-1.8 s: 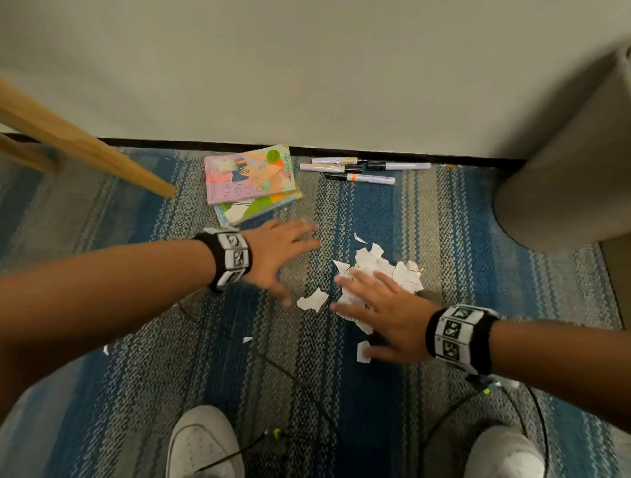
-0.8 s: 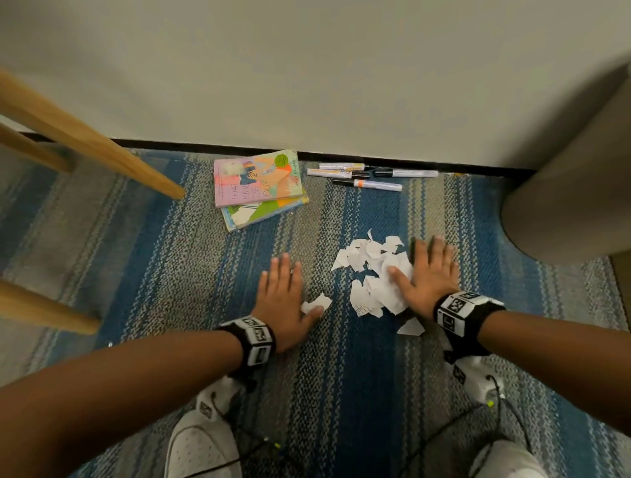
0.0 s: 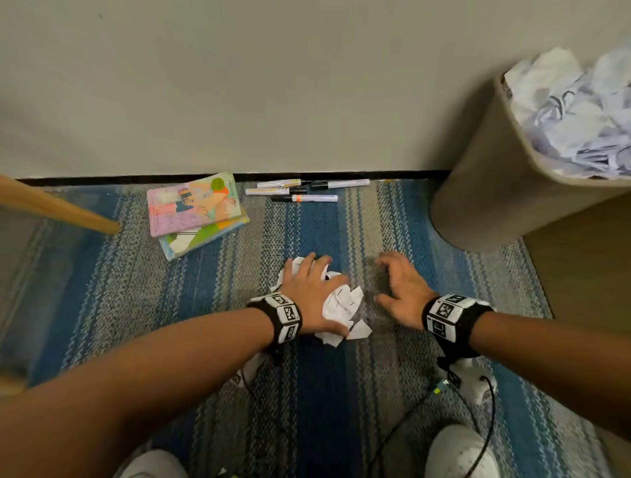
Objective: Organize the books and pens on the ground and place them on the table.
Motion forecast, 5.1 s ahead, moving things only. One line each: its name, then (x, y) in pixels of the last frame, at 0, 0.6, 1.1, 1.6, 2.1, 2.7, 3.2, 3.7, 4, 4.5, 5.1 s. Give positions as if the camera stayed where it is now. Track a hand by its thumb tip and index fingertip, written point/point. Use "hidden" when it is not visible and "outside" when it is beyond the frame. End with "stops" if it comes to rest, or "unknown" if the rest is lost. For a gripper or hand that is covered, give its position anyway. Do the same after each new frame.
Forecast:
torn white paper scraps: (338, 304) (311, 300) (271, 302) (224, 229) (275, 268) (307, 287) (280, 253) (278, 264) (256, 242) (266, 236) (285, 248)
left hand: (350, 332)/(348, 279) (279, 238)/(284, 230) (219, 225)/(219, 219) (212, 226)/(214, 218) (263, 265)/(267, 256) (307, 284)/(298, 277) (278, 258)/(279, 256) (279, 264)/(277, 265) (261, 239)/(254, 238) (262, 238)/(263, 234) (276, 251)/(284, 249)
right hand: (374, 298)/(377, 261) (301, 335)/(324, 260) (244, 331)/(254, 277) (272, 264)/(269, 262) (312, 288)/(336, 284) (349, 320)/(357, 296) (345, 268)/(336, 269) (308, 267)/(313, 263) (327, 257)/(317, 257) (311, 273)/(313, 267) (349, 274)/(338, 273)

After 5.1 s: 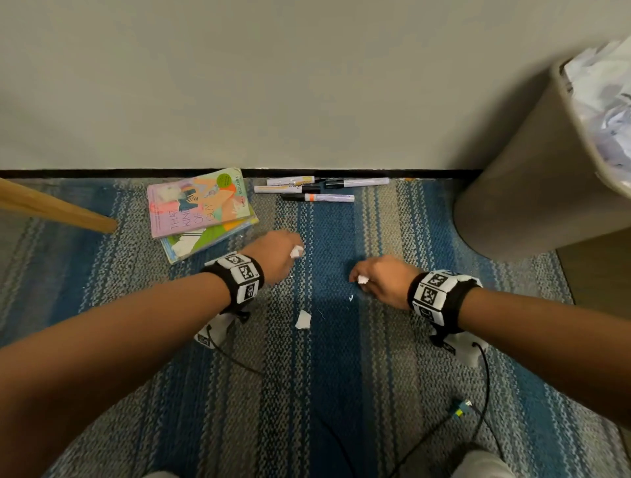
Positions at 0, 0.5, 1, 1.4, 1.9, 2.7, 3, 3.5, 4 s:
torn white paper scraps: (297, 252) (309, 319) (232, 241) (241, 243) (297, 186) hidden hidden hidden hidden
left hand: (287, 255)/(296, 254) (314, 329)/(306, 312) (230, 244)/(237, 235) (227, 240)/(241, 231) (291, 189)/(295, 184) outside outside/(627, 115) outside outside
right hand: (366, 283)/(353, 281) (352, 297)/(353, 294) (362, 257)/(368, 265) (359, 271)/(365, 277) (370, 204)/(375, 216) outside outside/(621, 122) outside outside

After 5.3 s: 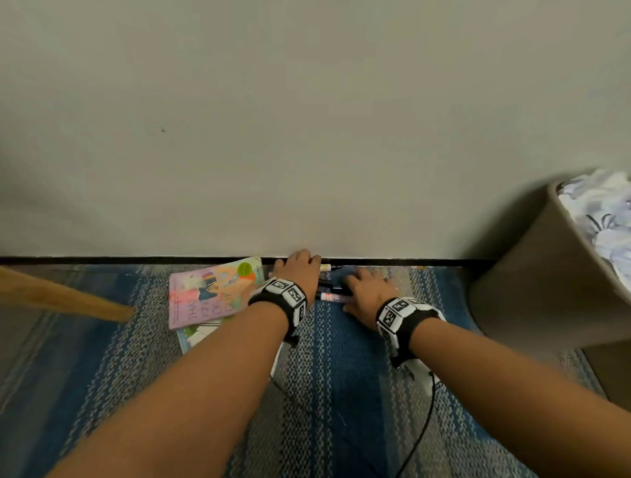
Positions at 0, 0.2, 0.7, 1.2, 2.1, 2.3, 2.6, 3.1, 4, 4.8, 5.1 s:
bunch of black-capped markers: (328, 288) (325, 292) (373, 260) (352, 279) (248, 215) (168, 89) outside hidden hidden hidden hidden
left hand: (304, 290)/(315, 255) (302, 294)/(311, 271) (313, 288)/(313, 274) (352, 291)/(360, 275) (260, 223)/(265, 245) (190, 107)/(200, 133) outside/(73, 32) unknown
right hand: (345, 305)/(347, 281) (345, 307)/(343, 293) (372, 280)/(370, 275) (349, 278)/(348, 274) (258, 248)/(241, 261) (211, 164)/(181, 145) (91, 88)/outside unknown

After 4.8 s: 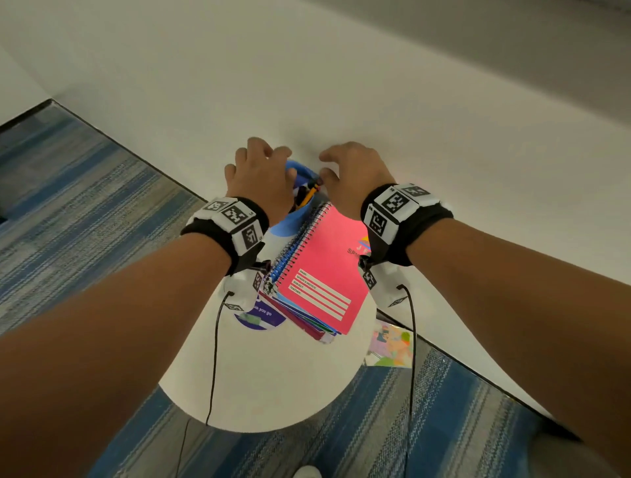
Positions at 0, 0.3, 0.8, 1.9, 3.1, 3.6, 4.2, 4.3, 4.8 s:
pink paperback book: (390, 343) (390, 343) (390, 343) (385, 352) (424, 381) (432, 383) (419, 350) (419, 345) (428, 342)
green and orange Tennis book: (387, 362) (387, 362) hidden (371, 360) (383, 375) (384, 381) (402, 375) (407, 374) (418, 362)
left hand: (290, 170)/(286, 152) (405, 216)/(396, 216) (422, 362)/(422, 350) (359, 353)/(356, 345) (379, 357)/(366, 345) (384, 376)/(380, 367) (401, 362)/(394, 353) (406, 363)/(398, 344) (404, 359)/(405, 339)
right hand: (325, 167)/(321, 156) (409, 206)/(397, 205) (444, 348)/(439, 340) (382, 375)/(395, 337) (425, 382)/(430, 372) (438, 384)/(442, 378) (408, 376)/(415, 360) (410, 374)/(420, 357) (422, 365)/(431, 350)

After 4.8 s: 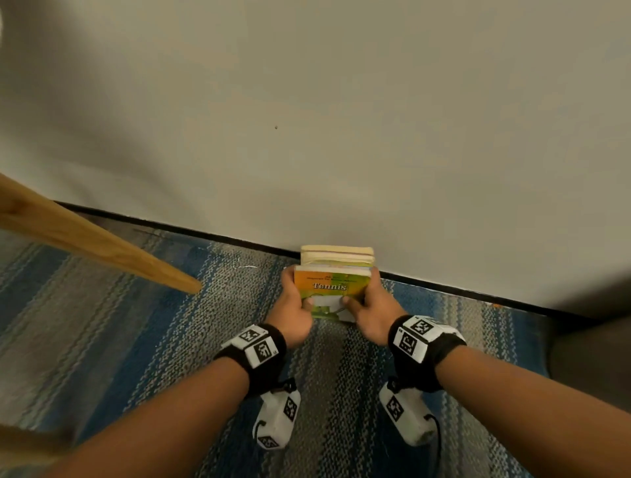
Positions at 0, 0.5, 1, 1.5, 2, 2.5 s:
pink paperback book: (337, 251) (357, 188) hidden hidden hidden hidden
green and orange Tennis book: (331, 293) (353, 255) hidden hidden hidden outside
left hand: (309, 299)/(303, 265) (318, 265)/(306, 223) unknown
right hand: (342, 298)/(349, 265) (368, 265)/(373, 227) unknown

